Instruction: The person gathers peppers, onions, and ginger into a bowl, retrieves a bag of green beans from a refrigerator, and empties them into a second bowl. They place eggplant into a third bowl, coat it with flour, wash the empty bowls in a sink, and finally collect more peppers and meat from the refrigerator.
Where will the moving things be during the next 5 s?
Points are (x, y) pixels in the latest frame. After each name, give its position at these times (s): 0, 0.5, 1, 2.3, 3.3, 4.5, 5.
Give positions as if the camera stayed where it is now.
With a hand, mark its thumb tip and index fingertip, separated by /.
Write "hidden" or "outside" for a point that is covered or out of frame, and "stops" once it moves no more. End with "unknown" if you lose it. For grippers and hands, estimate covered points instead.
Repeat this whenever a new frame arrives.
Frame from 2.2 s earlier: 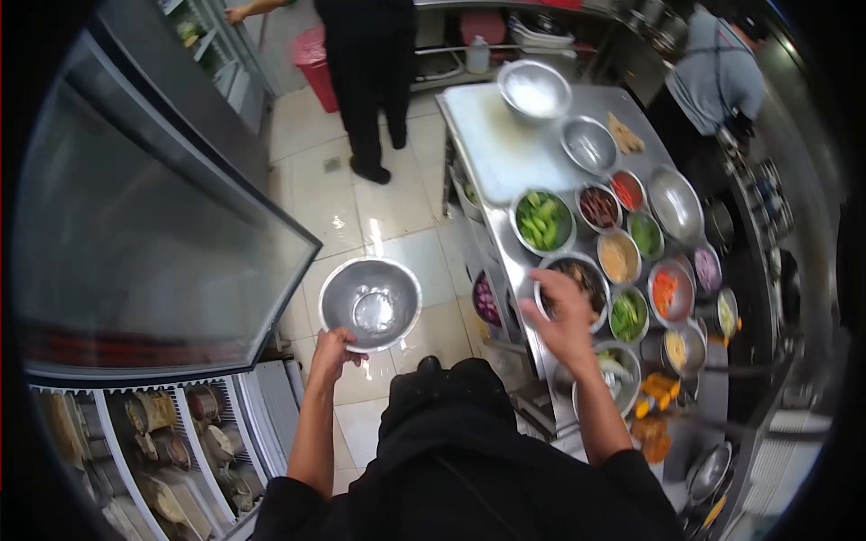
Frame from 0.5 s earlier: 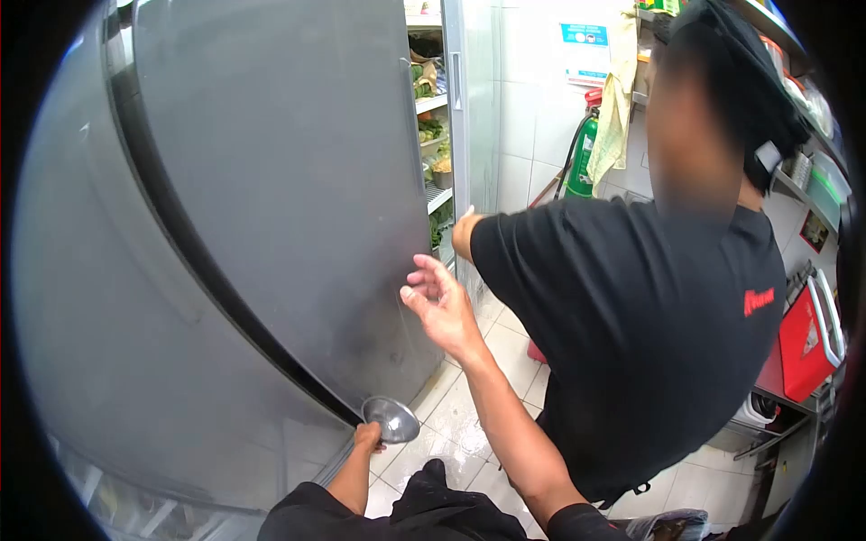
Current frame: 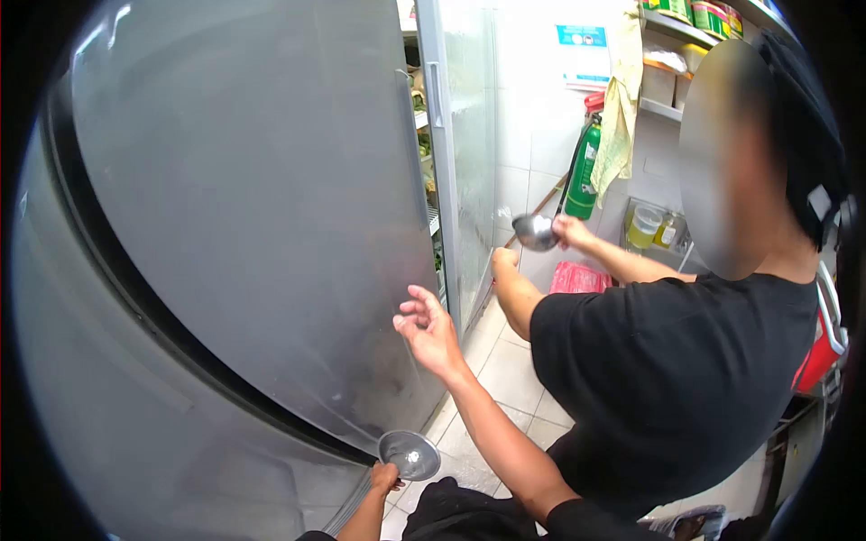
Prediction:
steel mixing bowl: (409, 454) (401, 467) (421, 433) (426, 302) (406, 292) (405, 282) (420, 289)
glass refrigerator door: (467, 156) (463, 226) (482, 237) (515, 67) (515, 67) (515, 67) hidden
left hand: (393, 466)/(393, 467) (386, 482)/(387, 476) (394, 445)/(397, 436) (412, 313)/(410, 313) (402, 304)/(398, 306) (396, 301)/(392, 302) (407, 307)/(393, 284)
right hand: (396, 316)/(410, 286) (439, 149)/(432, 138) (456, 139)/(451, 127) outside outside outside outside

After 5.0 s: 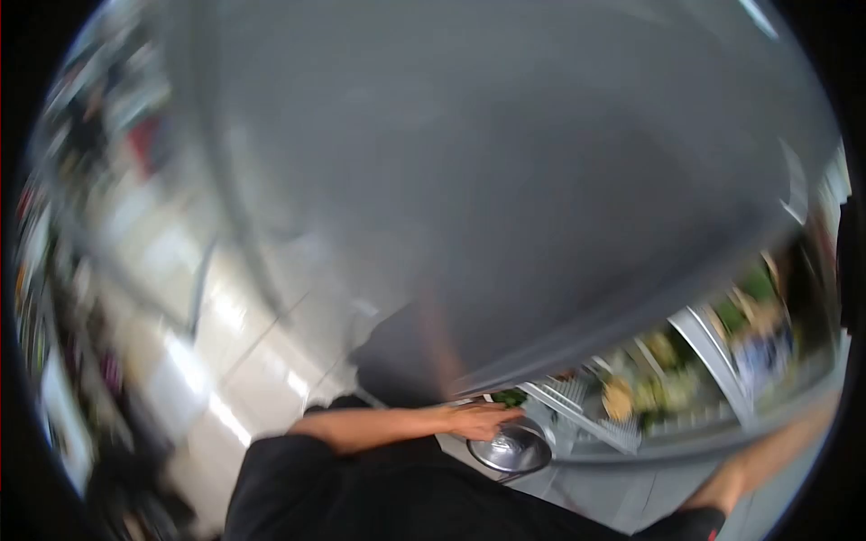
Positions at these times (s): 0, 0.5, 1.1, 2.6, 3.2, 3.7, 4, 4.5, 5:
steel mixing bowl: (510, 446) (387, 440) (78, 416) hidden (72, 448) hidden hidden hidden hidden
plastic bag of green beans: hidden hidden (102, 345) hidden (53, 404) hidden (56, 396) (49, 392) hidden
left hand: (491, 426)/(523, 409) (373, 416)/(400, 395) (86, 433)/(90, 430) unknown

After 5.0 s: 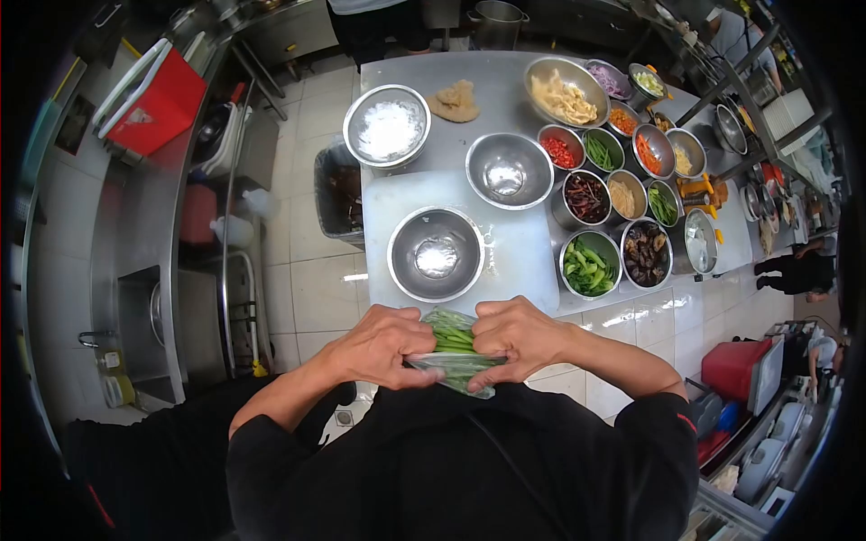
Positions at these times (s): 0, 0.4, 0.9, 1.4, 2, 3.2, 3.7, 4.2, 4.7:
steel mixing bowl: (436, 254) (436, 254) (436, 254) (436, 254) (436, 254) (436, 254) (436, 262) (430, 222) (484, 113)
steel mixing bowl: (509, 170) (509, 170) (509, 170) (509, 170) (509, 170) (509, 170) (509, 170) (509, 170) (508, 270)
plastic bag of green beans: (453, 349) (438, 292) (437, 262) (432, 263) (436, 261) (331, 194) hidden hidden hidden
stray green bean pods: hidden hidden hidden (470, 189) (470, 189) (463, 187) (513, 232) hidden hidden
left hand: (428, 365)/(405, 353) (420, 303)/(391, 298) (424, 253)/(400, 266) (425, 263)/(406, 268) (424, 251)/(404, 251) (315, 189)/(318, 197) (403, 268)/(410, 260) (394, 242)/(406, 232) (476, 132)/(481, 127)
right hand: (480, 385)/(511, 347) (467, 310)/(500, 283) (464, 237)/(475, 247) (464, 246)/(472, 249) (458, 243)/(466, 235) (478, 211)/(486, 206) (509, 266)/(514, 252) (529, 204)/(546, 206) (539, 296)/(530, 301)

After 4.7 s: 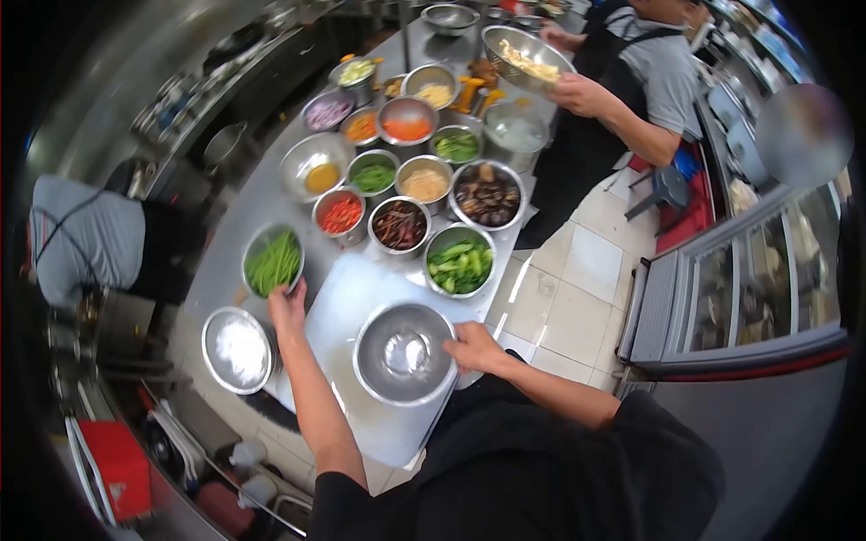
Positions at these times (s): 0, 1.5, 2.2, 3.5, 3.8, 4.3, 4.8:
steel mixing bowl: (273, 261) hidden hidden (355, 219) (355, 219) hidden hidden
steel mixing bowl: (406, 353) (683, 178) (653, 123) (632, 255) (630, 292) (579, 297) (493, 329)
left hand: (284, 281)/(285, 270) (672, 169)/(671, 174) (654, 121)/(653, 124) (649, 258)/(639, 263) (647, 290)/(639, 294) (596, 297)/(587, 303) (515, 330)/(504, 340)
right hand: (446, 339)/(447, 347) (696, 185)/(694, 189) (662, 86)/(659, 86) (619, 219)/(615, 223) (598, 269)/(586, 268) (433, 292)/(418, 286) (421, 304)/(408, 298)

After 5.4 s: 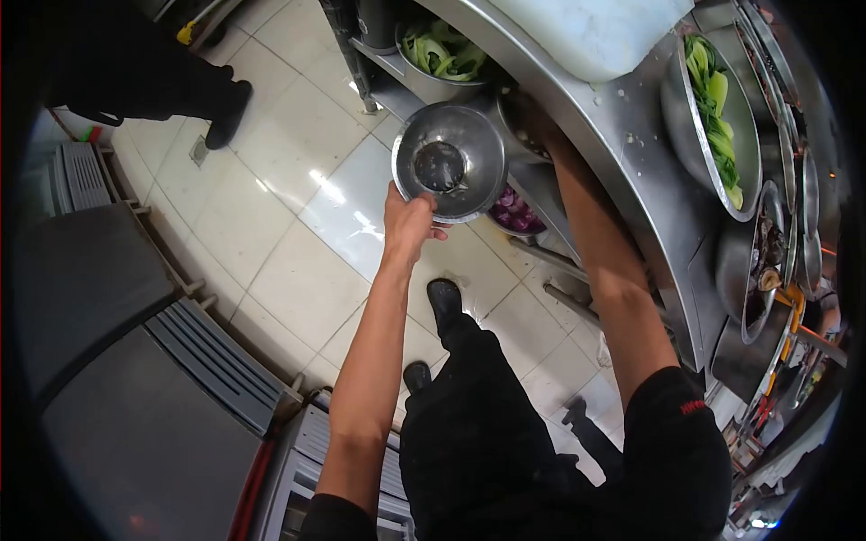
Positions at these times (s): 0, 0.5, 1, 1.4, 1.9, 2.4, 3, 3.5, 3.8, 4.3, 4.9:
steel mixing bowl: (449, 162) (448, 159) (450, 172) (451, 173) (452, 173) (464, 223) (511, 369) (459, 394) (481, 449) (623, 505) (671, 513)
handful of eggplant pieces: hidden hidden (449, 180) (448, 178) (449, 181) (453, 243) hidden hidden hidden hidden hidden
handful of eggplant pieces: hidden hidden hidden hidden hidden (482, 213) (510, 369) (461, 390) (483, 446) (624, 504) (671, 513)
left hand: (429, 199)/(420, 181) (429, 196)/(421, 180) (428, 212)/(425, 189) (434, 211)/(434, 195) (436, 211)/(438, 199) (442, 261)/(442, 241) (484, 405)/(488, 383) (440, 421)/(440, 405) (473, 478)/(464, 451) (615, 518)/(617, 507) (678, 509)/(676, 510)
right hand: (500, 97)/(516, 81) (572, 93)/(581, 88) (475, 136)/(502, 104) (510, 101)/(524, 85) (532, 98)/(543, 86) (498, 194)/(502, 172) (588, 376)/(589, 362) (578, 190)/(566, 163) (559, 287)/(543, 272) (608, 506)/(608, 507) outside

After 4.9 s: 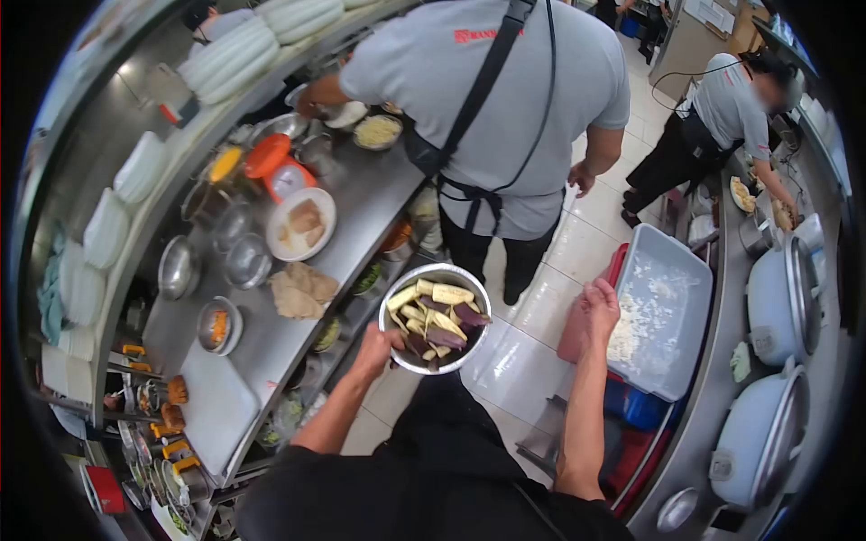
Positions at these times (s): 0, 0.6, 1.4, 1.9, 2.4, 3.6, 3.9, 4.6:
steel mixing bowl: (434, 318) (447, 287) (442, 285) (413, 270) (390, 253) (396, 189) (374, 198) (444, 64)
handful of eggplant pieces: (436, 318) (447, 286) (442, 285) (413, 270) (390, 253) (394, 190) (372, 198) (443, 64)
left hand: (398, 338)/(402, 341) (415, 299)/(417, 302) (426, 321)/(430, 323) (400, 306)/(401, 306) (373, 287)/(377, 287) (393, 212)/(397, 214) (376, 218)/(379, 219) (435, 74)/(440, 79)
right hand: (586, 282)/(594, 277) (461, 226)/(448, 216) (462, 219)/(456, 204) (452, 200)/(458, 179) (455, 191)/(469, 169) (558, 186)/(559, 182) (509, 145)/(507, 138) (506, 67)/(518, 69)

